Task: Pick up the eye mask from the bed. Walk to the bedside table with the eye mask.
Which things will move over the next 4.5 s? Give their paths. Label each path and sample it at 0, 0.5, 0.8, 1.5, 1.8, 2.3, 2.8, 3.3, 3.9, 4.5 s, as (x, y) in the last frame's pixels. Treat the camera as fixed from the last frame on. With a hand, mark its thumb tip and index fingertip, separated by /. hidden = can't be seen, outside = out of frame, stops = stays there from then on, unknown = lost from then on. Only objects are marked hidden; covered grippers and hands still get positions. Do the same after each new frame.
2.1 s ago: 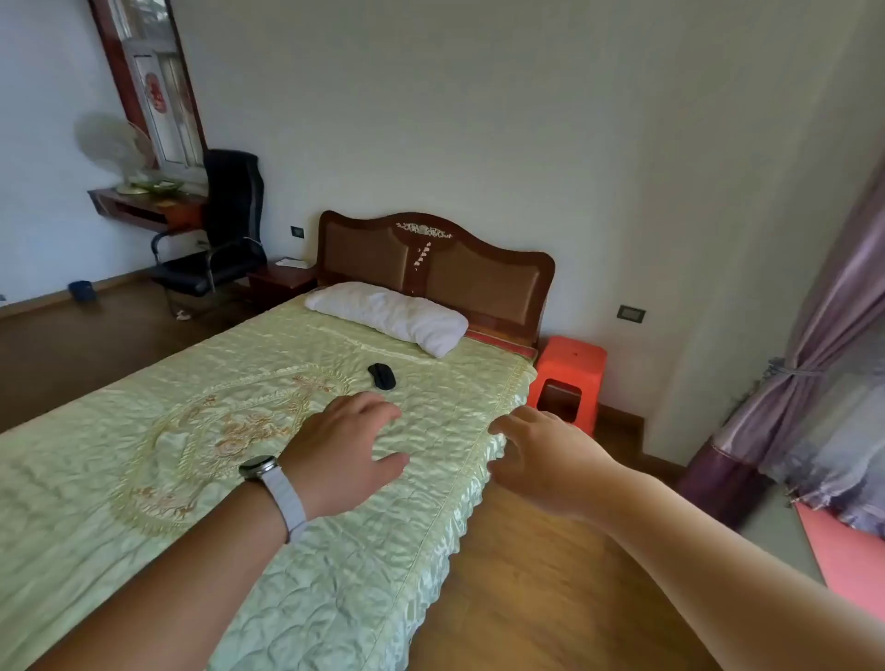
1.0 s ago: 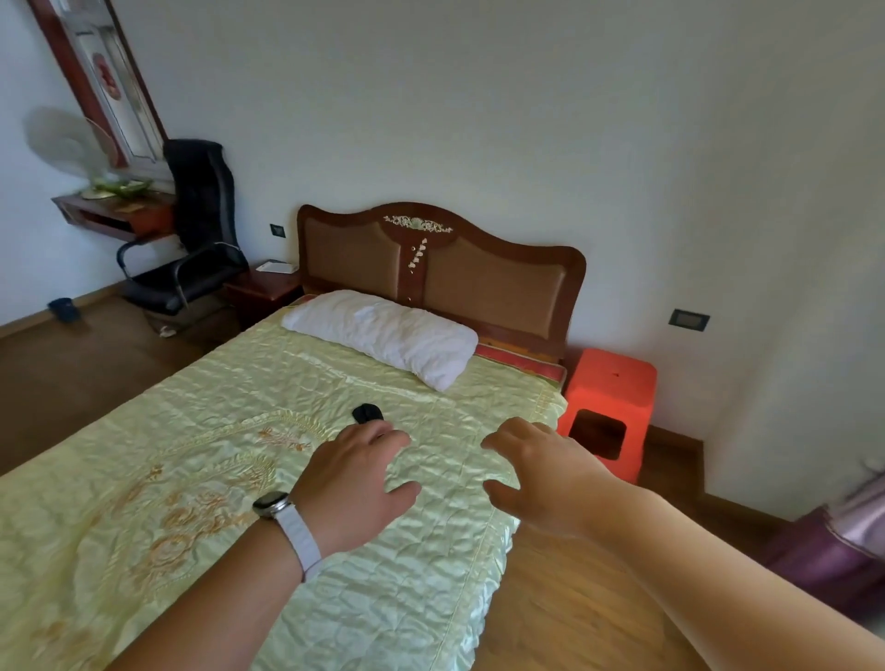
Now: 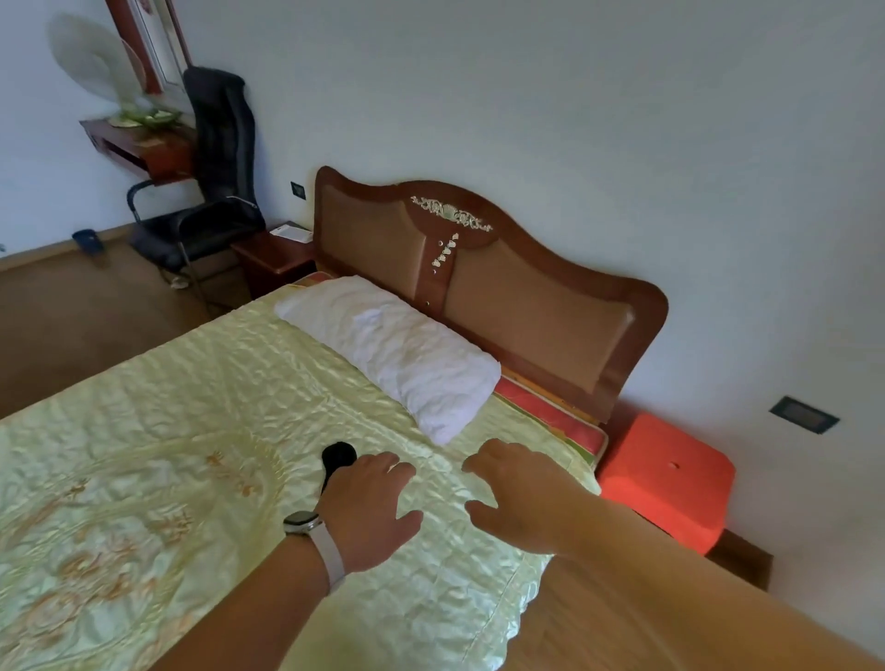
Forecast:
black and light blue eye mask: (337, 462) (337, 462) (337, 462) (337, 462) (337, 462) (339, 468) (336, 475) (333, 449) (292, 366) (234, 276)
left hand: (424, 509)/(414, 463) (360, 433)/(344, 409) (342, 409)/(318, 395) (343, 442)/(345, 440) (340, 463)/(343, 464) (323, 492)/(324, 498) (329, 496)/(331, 490) (313, 466)/(316, 462) (270, 383)/(274, 374) (184, 263)/(224, 258)
right hand: (463, 502)/(461, 461) (393, 411)/(383, 388) (382, 388)/(371, 380) (386, 405)/(378, 403) (371, 428)/(364, 427) (351, 444)/(349, 440) (337, 457)/(334, 457) (347, 430)/(335, 429) (314, 347)/(293, 340) (252, 271)/(219, 255)

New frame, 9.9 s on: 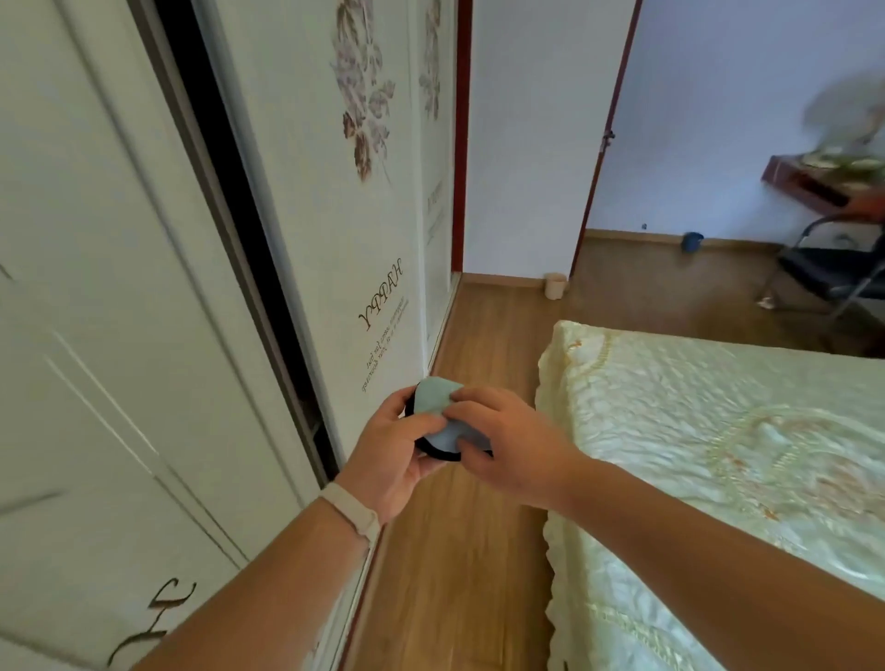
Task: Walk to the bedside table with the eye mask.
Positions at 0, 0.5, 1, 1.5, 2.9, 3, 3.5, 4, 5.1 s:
black and light blue eye mask: (447, 419) (509, 351) (600, 273) (592, 243) (577, 164) (577, 163) (554, 147) (594, 143) (750, 154)
left hand: (442, 418)/(440, 390) (508, 350)/(512, 334) (601, 270)/(602, 261) (591, 241)/(593, 234) (577, 161)/(578, 159) (576, 160)/(578, 157) (553, 145)/(555, 142) (593, 142)/(598, 140) (749, 152)/(758, 152)
right hand: (460, 445)/(441, 410) (520, 368)/(510, 344) (608, 288)/(602, 268) (595, 252)/(592, 239) (580, 169)/(577, 161) (579, 167)/(576, 160) (557, 152)/(555, 144) (595, 149)/(595, 142) (743, 160)/(751, 151)

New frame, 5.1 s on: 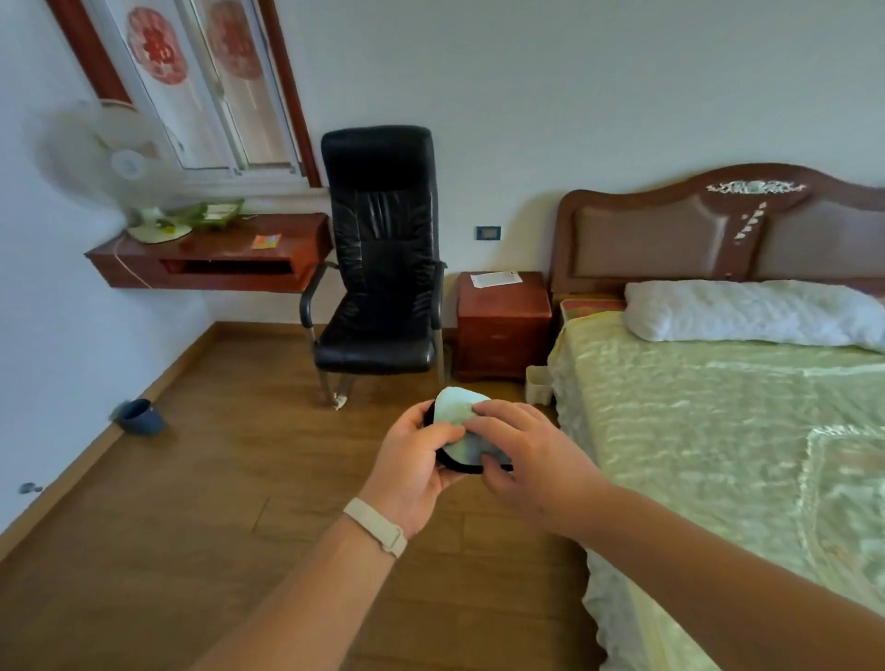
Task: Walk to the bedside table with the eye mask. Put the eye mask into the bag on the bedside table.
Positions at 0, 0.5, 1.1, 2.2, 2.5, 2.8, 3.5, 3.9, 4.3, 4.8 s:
black and light blue eye mask: (466, 430) (474, 304) (485, 236) (493, 181) (496, 182) (504, 188) (522, 217) (523, 245) (532, 265) (533, 272)
left hand: (457, 427)/(459, 402) (469, 302)/(474, 286) (481, 234)/(483, 225) (490, 182)/(496, 177) (494, 183)/(499, 178) (502, 190)/(507, 185) (519, 216)/(522, 215) (519, 246)/(519, 246) (516, 270)/(512, 263) (511, 285)/(513, 273)
right hand: (480, 462)/(458, 420) (484, 322)/(474, 297) (491, 248)/(485, 231) (495, 186)/(492, 178) (498, 187)/(496, 179) (507, 193)/(504, 186) (526, 214)/(530, 219) (525, 241)/(526, 244) (535, 264)/(536, 262) (535, 272)/(536, 271)

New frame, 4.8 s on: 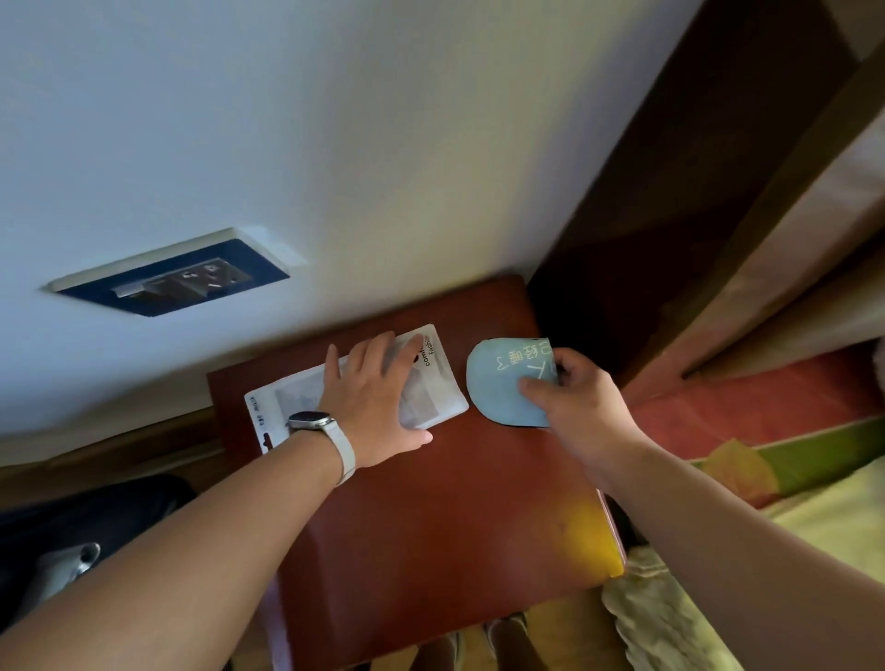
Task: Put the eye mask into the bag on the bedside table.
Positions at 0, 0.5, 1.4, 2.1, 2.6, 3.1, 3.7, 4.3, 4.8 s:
black and light blue eye mask: (512, 382) (498, 382) (498, 404) (495, 410) (469, 412) (461, 430) (453, 452) (418, 410) (454, 358)
white and clear plastic bag: (357, 397) (359, 411) (345, 422) (366, 411) (383, 425) (410, 429) (395, 425) (396, 414) (433, 357)
left hand: (431, 441)/(414, 339) (438, 461)/(422, 368) (431, 382)/(418, 402) (436, 402)/(423, 420) (445, 411)/(438, 433) (468, 421)/(463, 447) (452, 415)/(442, 434) (400, 455)/(414, 396) (448, 396)/(451, 342)
right hand: (522, 380)/(525, 370) (506, 379)/(509, 369) (510, 403)/(506, 389) (505, 405)/(500, 380) (477, 411)/(468, 404) (488, 434)/(466, 428) (468, 432)/(506, 367) (490, 425)/(472, 393) (471, 385)/(477, 347)

